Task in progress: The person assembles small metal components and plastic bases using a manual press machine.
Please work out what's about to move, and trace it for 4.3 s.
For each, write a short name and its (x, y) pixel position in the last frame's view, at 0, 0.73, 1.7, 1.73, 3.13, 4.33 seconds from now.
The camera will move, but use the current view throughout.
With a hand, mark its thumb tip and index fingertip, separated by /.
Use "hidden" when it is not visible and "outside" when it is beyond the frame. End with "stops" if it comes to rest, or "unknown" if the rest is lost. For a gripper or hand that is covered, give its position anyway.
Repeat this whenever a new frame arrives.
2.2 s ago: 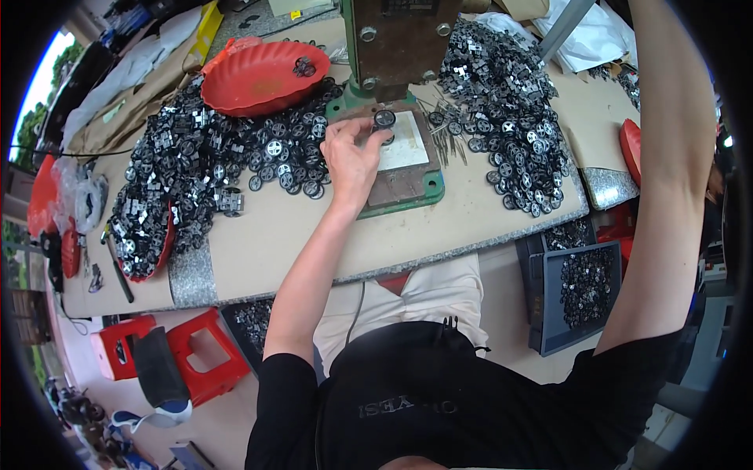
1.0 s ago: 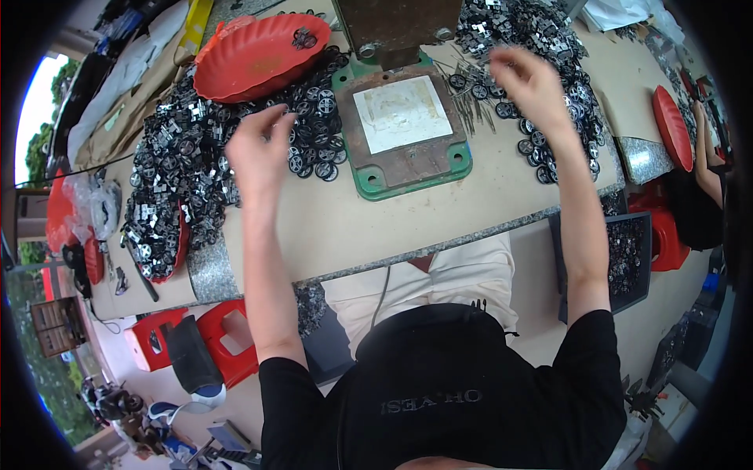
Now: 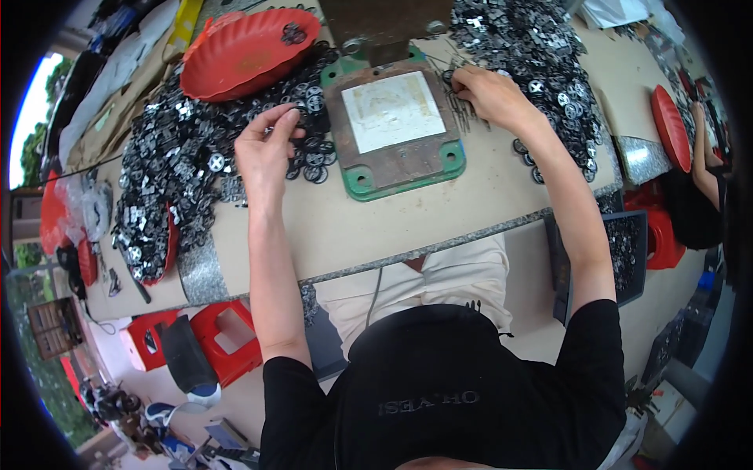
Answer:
black and silver toy wheel: (295, 125) (308, 162) (414, 214) (417, 213) (427, 207) (431, 197)
thin metal axle: hidden hidden (439, 184) (437, 191) (435, 205) (450, 188)
left hand: (293, 113)/(292, 107) (286, 166)/(296, 158) (402, 210)/(409, 192) (404, 208)/(412, 189) (421, 212)/(429, 185) (433, 207)/(428, 178)
right hand: (464, 90)/(464, 87) (471, 92)/(466, 89) (456, 169)/(449, 160) (447, 186)/(440, 176) (446, 206)/(444, 193) (462, 187)/(465, 138)

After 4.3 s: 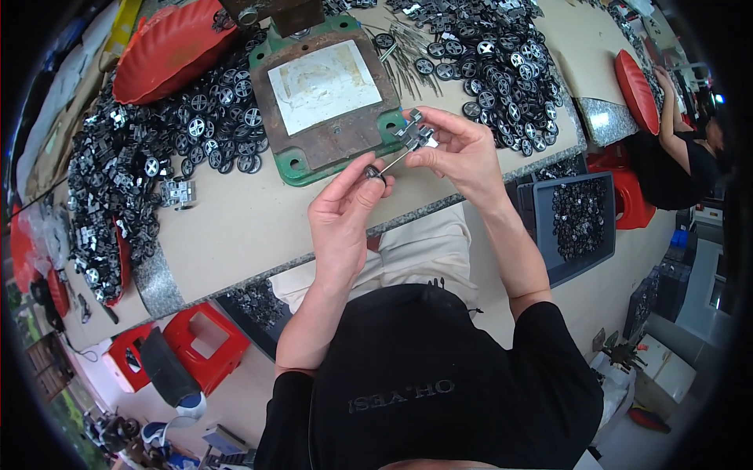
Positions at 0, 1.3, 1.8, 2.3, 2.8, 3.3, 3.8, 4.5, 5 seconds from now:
thin metal axle: (394, 162) (393, 165) (394, 169) (389, 169) (392, 171) (409, 160) (389, 167) (395, 165) (400, 164)
gray and silver toy chassis: (415, 133) (420, 137) (415, 143) (412, 142) (413, 151) (388, 161) (387, 173) (386, 169) (386, 166)
black and silver toy wheel: (425, 66) (425, 66) (425, 66) (425, 66) (425, 66) (425, 66) (428, 65) (431, 111) (418, 153)
right hand: (407, 160)/(408, 106) (415, 157)/(415, 110) (412, 168)/(401, 132) (409, 162)/(401, 140) (412, 165)/(406, 146) (406, 167)/(399, 151) (434, 64)/(430, 48) (437, 118)/(427, 96) (426, 159)/(402, 143)

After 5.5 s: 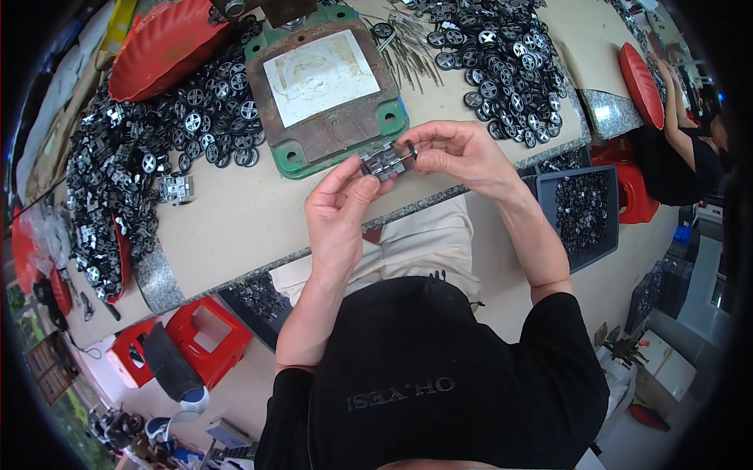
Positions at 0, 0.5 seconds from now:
black and silver toy wheel: (364, 166) (389, 186)
thin metal axle: (391, 157) (399, 173)
left hand: (369, 180)/(364, 153) (387, 190)/(375, 149)
right hand: (420, 158)/(398, 137) (412, 177)/(404, 160)

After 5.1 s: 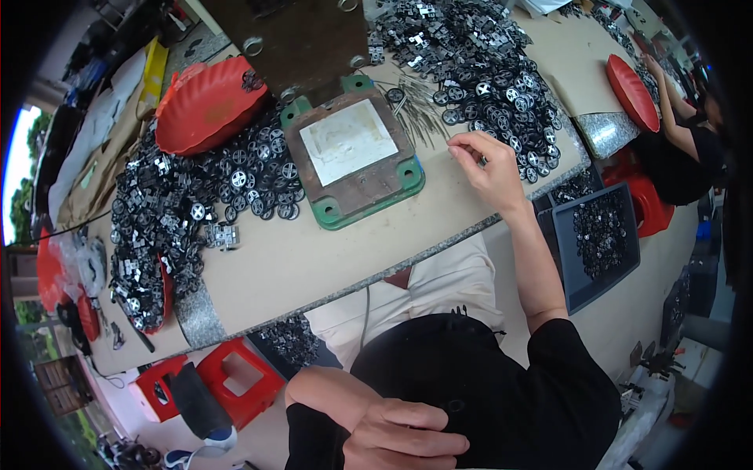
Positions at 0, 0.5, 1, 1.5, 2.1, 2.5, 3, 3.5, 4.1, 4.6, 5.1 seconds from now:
black and silver toy wheel: hidden hidden hidden hidden (346, 248) (380, 243) (387, 242) (391, 242) (393, 235) (394, 236) (404, 225)
thin metal axle: hidden hidden hidden hidden (431, 143) (432, 142) (394, 230) (399, 237) (403, 225) (402, 227) (414, 209)
gray and silver toy chassis: hidden hidden hidden hidden hidden hidden hidden hidden hidden (417, 49) (428, 160)
left hand: outside outside (288, 209)/(283, 203) (271, 184)/(268, 182) (329, 243)/(336, 251) (364, 243)/(376, 225) (369, 243)/(385, 223) (377, 243)/(388, 222) (376, 236)/(390, 218) (377, 237)/(392, 218) (390, 226)/(399, 209)
right hand: (456, 150)/(455, 144) (456, 148)/(455, 142) (449, 129)/(450, 126) (450, 129)/(450, 124) (449, 143)/(452, 142) (446, 154)/(439, 146) (405, 226)/(398, 215) (410, 229)/(406, 220) (436, 61)/(445, 56) (410, 50)/(425, 47) (442, 155)/(427, 142)

